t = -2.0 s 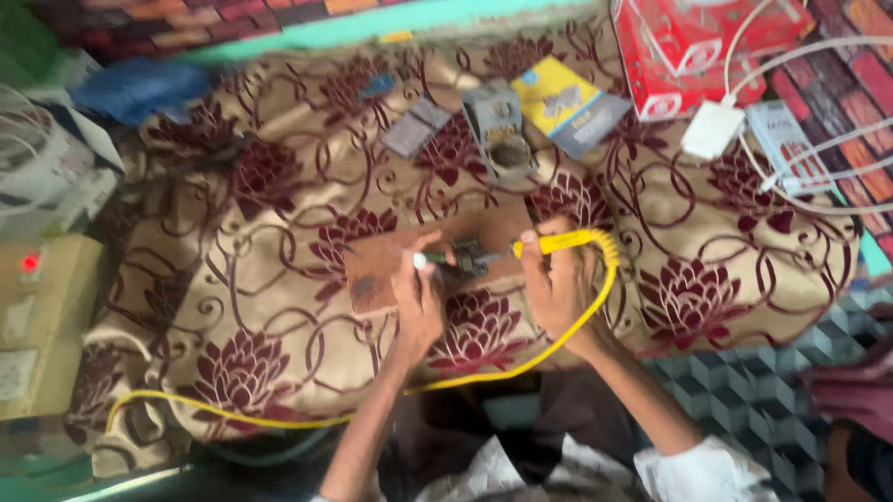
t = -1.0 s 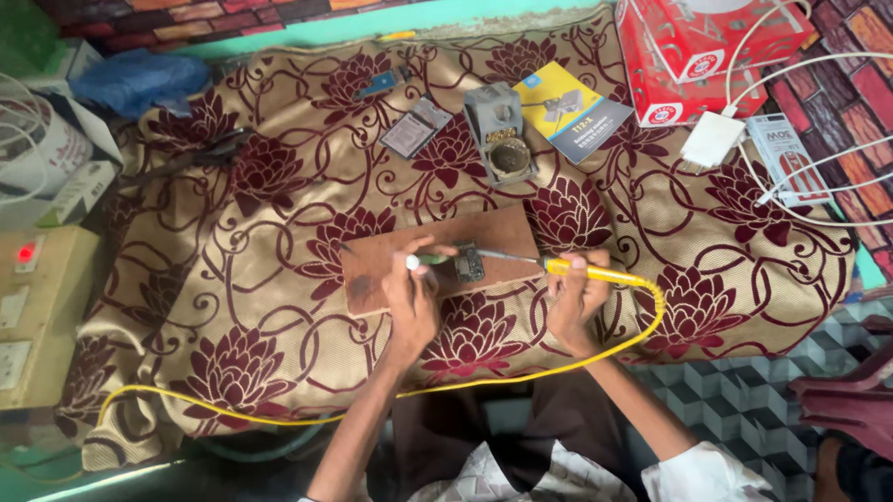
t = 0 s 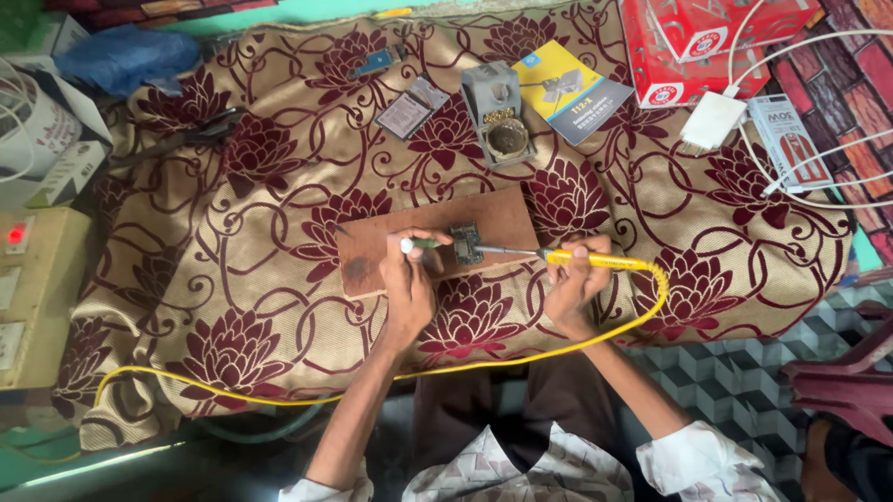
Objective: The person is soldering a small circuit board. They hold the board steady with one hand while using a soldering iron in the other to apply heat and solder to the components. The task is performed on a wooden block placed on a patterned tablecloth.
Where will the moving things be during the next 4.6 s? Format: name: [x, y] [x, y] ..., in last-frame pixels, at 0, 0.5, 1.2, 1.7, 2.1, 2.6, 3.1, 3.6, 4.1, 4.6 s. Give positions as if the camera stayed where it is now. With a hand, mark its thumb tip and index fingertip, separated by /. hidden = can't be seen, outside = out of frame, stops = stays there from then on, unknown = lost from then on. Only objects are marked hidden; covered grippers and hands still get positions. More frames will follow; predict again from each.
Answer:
yellow soldering iron: [568, 258] [572, 249] [565, 245] [566, 245] [570, 244] [568, 246] [561, 250] [581, 155] [561, 160] [592, 192]
left hand: [413, 241]/[428, 235] [414, 243]/[428, 238] [415, 240]/[430, 237] [422, 244]/[439, 236] [418, 241]/[436, 222] stops
right hand: [582, 246]/[571, 249] [587, 240]/[577, 243] [574, 235]/[567, 242] [578, 233]/[567, 240] [581, 232]/[571, 238] [579, 232]/[571, 240] [568, 239]/[562, 241] [578, 148]/[582, 139] [556, 158]/[560, 145] [613, 179]/[585, 188]

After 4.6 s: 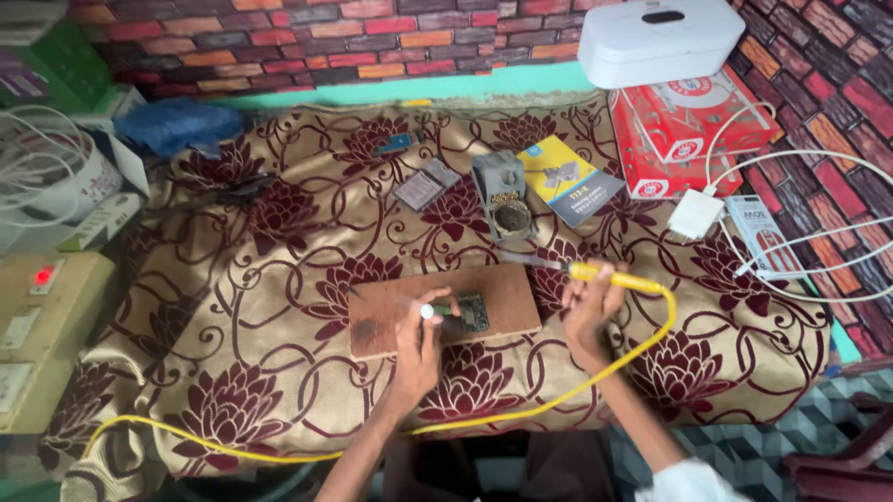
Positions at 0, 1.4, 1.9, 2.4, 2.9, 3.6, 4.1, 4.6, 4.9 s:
yellow soldering iron: [589, 272] [565, 312] [566, 317] [553, 320] [528, 283] [567, 312] [564, 317] [530, 301] [513, 283]
right hand: [608, 262]/[583, 268] [573, 304]/[564, 308] [574, 308]/[563, 314] [556, 308]/[551, 315] [515, 272]/[523, 291] [590, 298]/[573, 302] [580, 307]/[566, 311] [524, 290]/[528, 305] [500, 267]/[511, 291]

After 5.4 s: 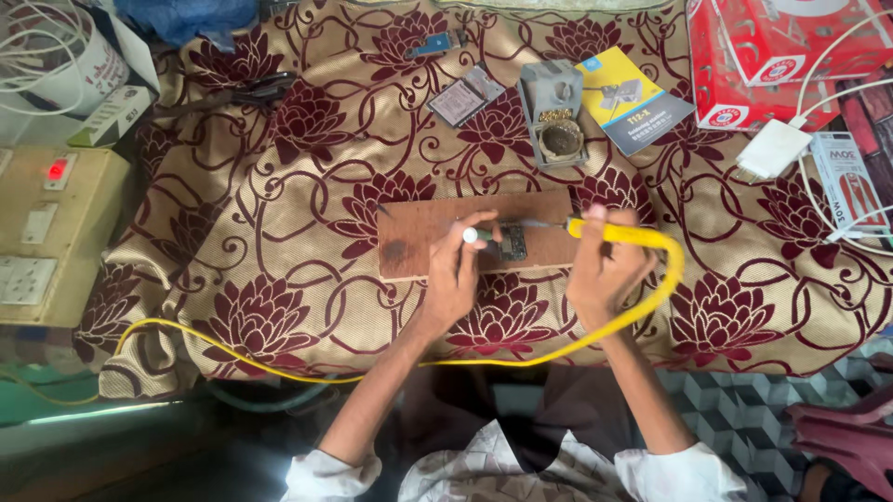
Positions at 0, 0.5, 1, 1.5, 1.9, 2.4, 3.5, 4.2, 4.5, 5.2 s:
yellow soldering iron: [592, 230] [611, 252] [612, 250] [599, 233] [568, 195] [585, 211] [627, 172] [662, 219] [629, 230] [606, 247]
green screwdriver with white cap: [481, 236] [480, 234] [482, 233] [484, 232] [484, 231] [475, 228] [469, 226] stops
left hand: [475, 231]/[493, 211] [473, 233]/[491, 214] [477, 234]/[494, 214] [477, 230]/[495, 212] [478, 229]/[494, 209] [468, 226]/[484, 207] [461, 226]/[474, 200] stops
right hand: [595, 208]/[588, 222] [634, 237]/[610, 248] [634, 235]/[611, 246] [604, 211]/[594, 229] [557, 178]/[562, 201] [587, 188]/[582, 204] [623, 168]/[627, 161] [702, 214]/[662, 208] [655, 220]/[627, 220] [620, 244]/[604, 237]

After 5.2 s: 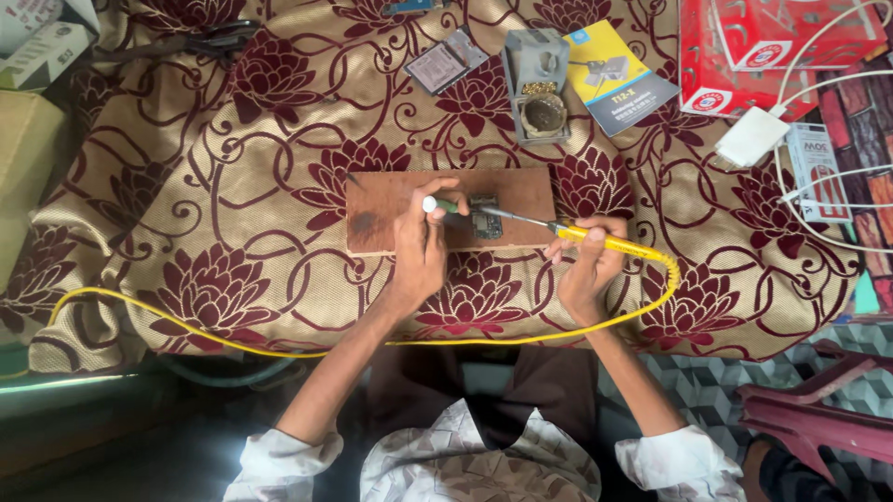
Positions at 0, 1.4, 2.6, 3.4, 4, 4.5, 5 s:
right hand: [597, 233]/[582, 225] [604, 230]/[592, 227] [620, 213]/[603, 217] [615, 221]/[597, 228] [590, 222]/[575, 230] [602, 220]/[583, 227] [620, 223]/[601, 222]

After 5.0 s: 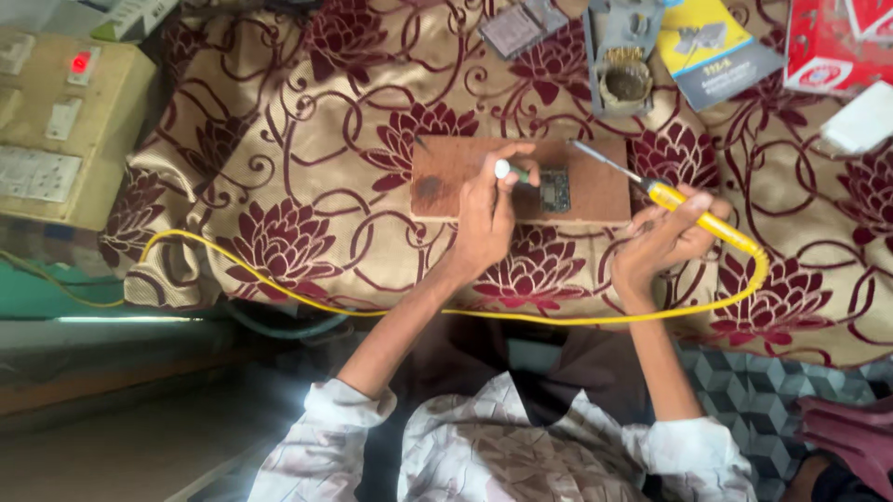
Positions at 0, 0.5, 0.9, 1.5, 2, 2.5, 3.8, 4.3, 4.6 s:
yellow soldering iron: [670, 199] [667, 205] [655, 215] [658, 217] [660, 214] [643, 211] [636, 141] [650, 188] [650, 207]
left hand: [508, 169]/[527, 144] [509, 169]/[524, 146] [507, 171]/[523, 149] [509, 169]/[525, 149] [510, 171]/[526, 152] [509, 170]/[528, 146] [496, 132]/[518, 132] [524, 130]/[541, 139] [496, 140]/[519, 148]
right hand: [707, 201]/[682, 200] [709, 199]/[676, 202] [691, 204]/[662, 210] [692, 205]/[665, 212] [692, 202]/[664, 210] [664, 194]/[649, 207] [617, 134]/[630, 149] [646, 170]/[643, 200] [647, 190]/[640, 213]

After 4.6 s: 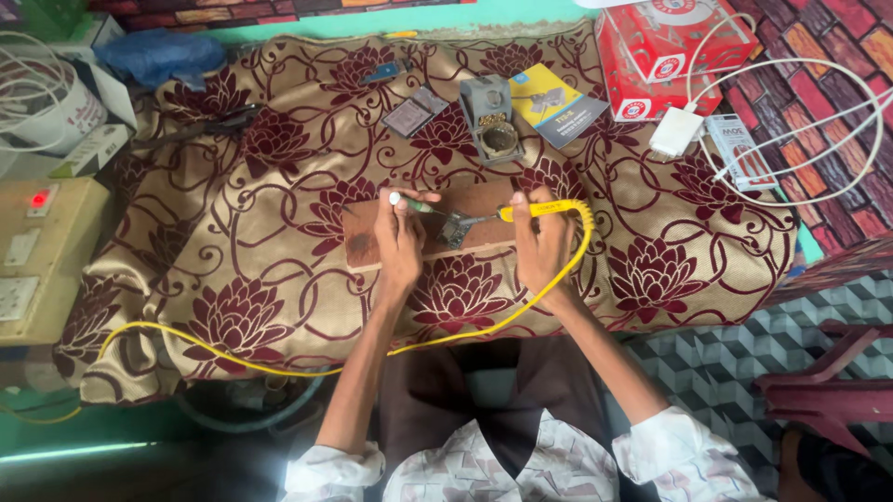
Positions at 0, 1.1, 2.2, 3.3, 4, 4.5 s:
yellow soldering iron: [525, 211] [551, 221] [566, 246] [542, 257] [524, 285] [551, 238]
green screwdriver with white cap: [413, 205] [411, 214] [418, 229] stops
left hand: [396, 184]/[417, 188] [395, 203]/[416, 201] [410, 225]/[424, 222] [417, 230]/[428, 233] [420, 230]/[429, 239] [420, 234]/[427, 241]
right hand: [516, 197]/[521, 218] [547, 220]/[550, 205] [579, 232]/[567, 231] [533, 248]/[542, 232] [513, 275]/[519, 270] [549, 228]/[548, 230]

